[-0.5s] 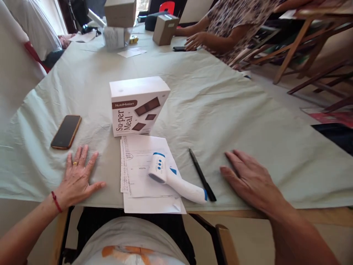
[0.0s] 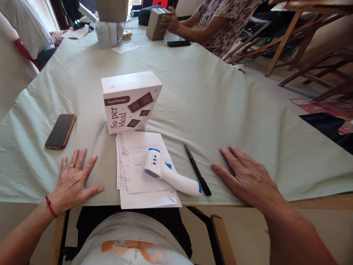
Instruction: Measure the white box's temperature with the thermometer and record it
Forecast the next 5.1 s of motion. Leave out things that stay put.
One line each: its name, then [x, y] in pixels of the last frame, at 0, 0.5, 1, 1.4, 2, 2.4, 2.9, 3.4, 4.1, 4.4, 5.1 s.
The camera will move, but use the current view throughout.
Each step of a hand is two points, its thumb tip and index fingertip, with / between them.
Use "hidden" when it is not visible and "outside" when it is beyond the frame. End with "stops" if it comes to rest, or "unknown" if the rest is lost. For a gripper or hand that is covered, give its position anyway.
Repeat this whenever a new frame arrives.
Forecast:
white Super Meal box: [130, 105] [132, 103] [134, 102] [135, 99] [135, 99] [134, 99] [134, 99] [134, 99] [134, 99] [133, 100] [137, 98]
white and blue infrared thermometer: [167, 173] [167, 173] [167, 173] [167, 173] [165, 173] [164, 173] [158, 161] [157, 153] [160, 129] [154, 132] [152, 132]
right hand: [215, 164]/[218, 151] [188, 142]/[182, 131] [153, 139]/[151, 136] [153, 139]/[152, 136] [167, 176]/[169, 167] [165, 187]/[165, 168] [161, 171]/[156, 160] [161, 159]/[154, 149] [149, 137]/[151, 133] [144, 140]/[149, 140] [144, 139]/[145, 145]

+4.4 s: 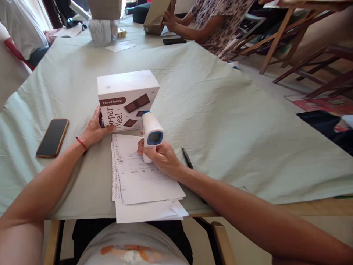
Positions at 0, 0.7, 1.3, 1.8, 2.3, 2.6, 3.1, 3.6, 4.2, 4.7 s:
white Super Meal box: [127, 103] [130, 102] [129, 100] [131, 100] [108, 97] stops
white and blue infrared thermometer: [150, 138] [148, 138] [147, 139] [149, 140] [149, 140] [150, 138] [157, 154] [165, 129] [164, 138] [164, 138]
black pen: [188, 159] [188, 159] [188, 159] [188, 159] [188, 159] [188, 159] [188, 159] [188, 159] [188, 159] [193, 170]
left hand: [117, 130]/[109, 109] [123, 122]/[118, 115] [122, 122]/[116, 113] [123, 123]/[115, 112] [104, 117]/[85, 104] [137, 182]/[138, 164] [135, 191]/[142, 165] [134, 192]/[140, 164] [136, 190]/[141, 167] [138, 191]/[141, 167]
right hand: [139, 147]/[145, 145] [139, 145]/[141, 151] [139, 145]/[142, 152] [140, 146]/[143, 153] [140, 145]/[142, 153] [141, 142]/[143, 150] [161, 171]/[139, 161] [160, 137]/[158, 130] [179, 165]/[190, 163] [187, 138]/[178, 139]

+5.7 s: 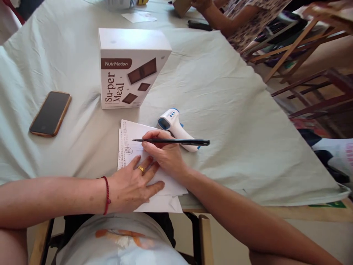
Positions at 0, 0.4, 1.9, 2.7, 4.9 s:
white Super Meal box: [131, 71] [131, 71] [131, 71] [131, 71] [130, 64]
black pen: [172, 141] [169, 148] [165, 158] [167, 158] [154, 153]
left hand: [149, 198]/[160, 181] [139, 209]/[161, 189] [142, 202]/[161, 187] [142, 201]/[162, 187] [117, 100]/[105, 76]
right hand: [141, 143]/[143, 140] [140, 150]/[140, 149] [138, 156]/[138, 160] [140, 155]/[140, 159] [144, 167]/[148, 149]

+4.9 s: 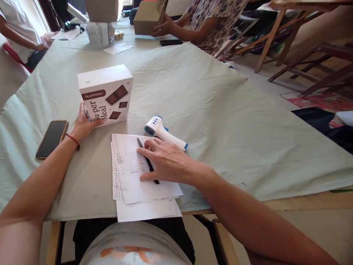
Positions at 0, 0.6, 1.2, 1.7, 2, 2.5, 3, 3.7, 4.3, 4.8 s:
white Super Meal box: [106, 96] [121, 113] [117, 116] [119, 116] [119, 116] [119, 116] [117, 115] [117, 115] [119, 112] [101, 102]
white and blue infrared thermometer: [163, 134] [163, 134] [167, 118] [136, 155] [134, 156] [134, 156] [141, 156] [169, 136] [164, 148] [164, 148]
left hand: [106, 121]/[96, 103] [113, 132]/[112, 120] [114, 140]/[108, 122] [114, 141]/[111, 124] [114, 141]/[109, 122] [114, 141]/[110, 121] [115, 139]/[112, 122] [115, 138]/[111, 120] [115, 135]/[111, 119] [102, 121]/[71, 92]
right hand: [141, 175]/[143, 158] [144, 176]/[138, 154] [158, 128]/[165, 126] [131, 154]/[132, 158] [130, 155]/[131, 159] [130, 154]/[132, 159] [138, 162]/[135, 155] [163, 146]/[173, 143] [143, 157]/[149, 156] [145, 154]/[136, 154]

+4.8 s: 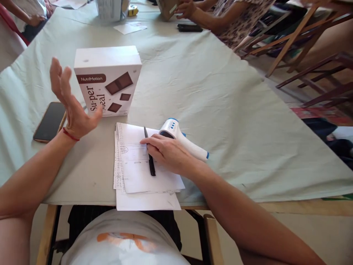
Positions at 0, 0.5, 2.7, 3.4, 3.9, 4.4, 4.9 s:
white Super Meal box: [108, 83] [108, 83] hidden [134, 88] stops
black pen: [150, 153] [149, 145] hidden [189, 134] [157, 137] [153, 140] [152, 142]
stack of paper record sheets: [145, 168] [149, 170] [146, 154] stops
left hand: [108, 105]/[74, 64] [121, 130]/[126, 121] [134, 167]/[136, 154] [140, 220]/[161, 178] [137, 220]/[151, 165] [135, 215]/[152, 167] [133, 211]/[152, 167]

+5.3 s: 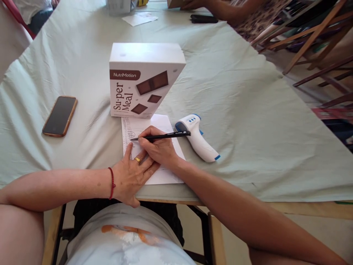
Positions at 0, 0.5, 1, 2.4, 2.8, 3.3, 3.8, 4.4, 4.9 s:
black pen: [162, 136] [161, 136] [163, 135] [165, 136] [174, 135] [177, 131] [190, 135] [183, 134] [171, 136]
left hand: [138, 203]/[159, 162] [138, 203]/[159, 163] [138, 202]/[158, 163] [138, 202]/[159, 163] [160, 218]/[159, 167] [162, 200]/[166, 168] [160, 171]/[160, 175] [157, 191]/[157, 169] [157, 192]/[151, 167]
right hand: [142, 139]/[142, 141] [142, 139]/[141, 140] [142, 139]/[142, 140] [144, 138]/[144, 140] [149, 135]/[147, 136] [146, 133]/[146, 135] [154, 140]/[153, 135] [150, 133]/[148, 132] [148, 132]/[143, 128]

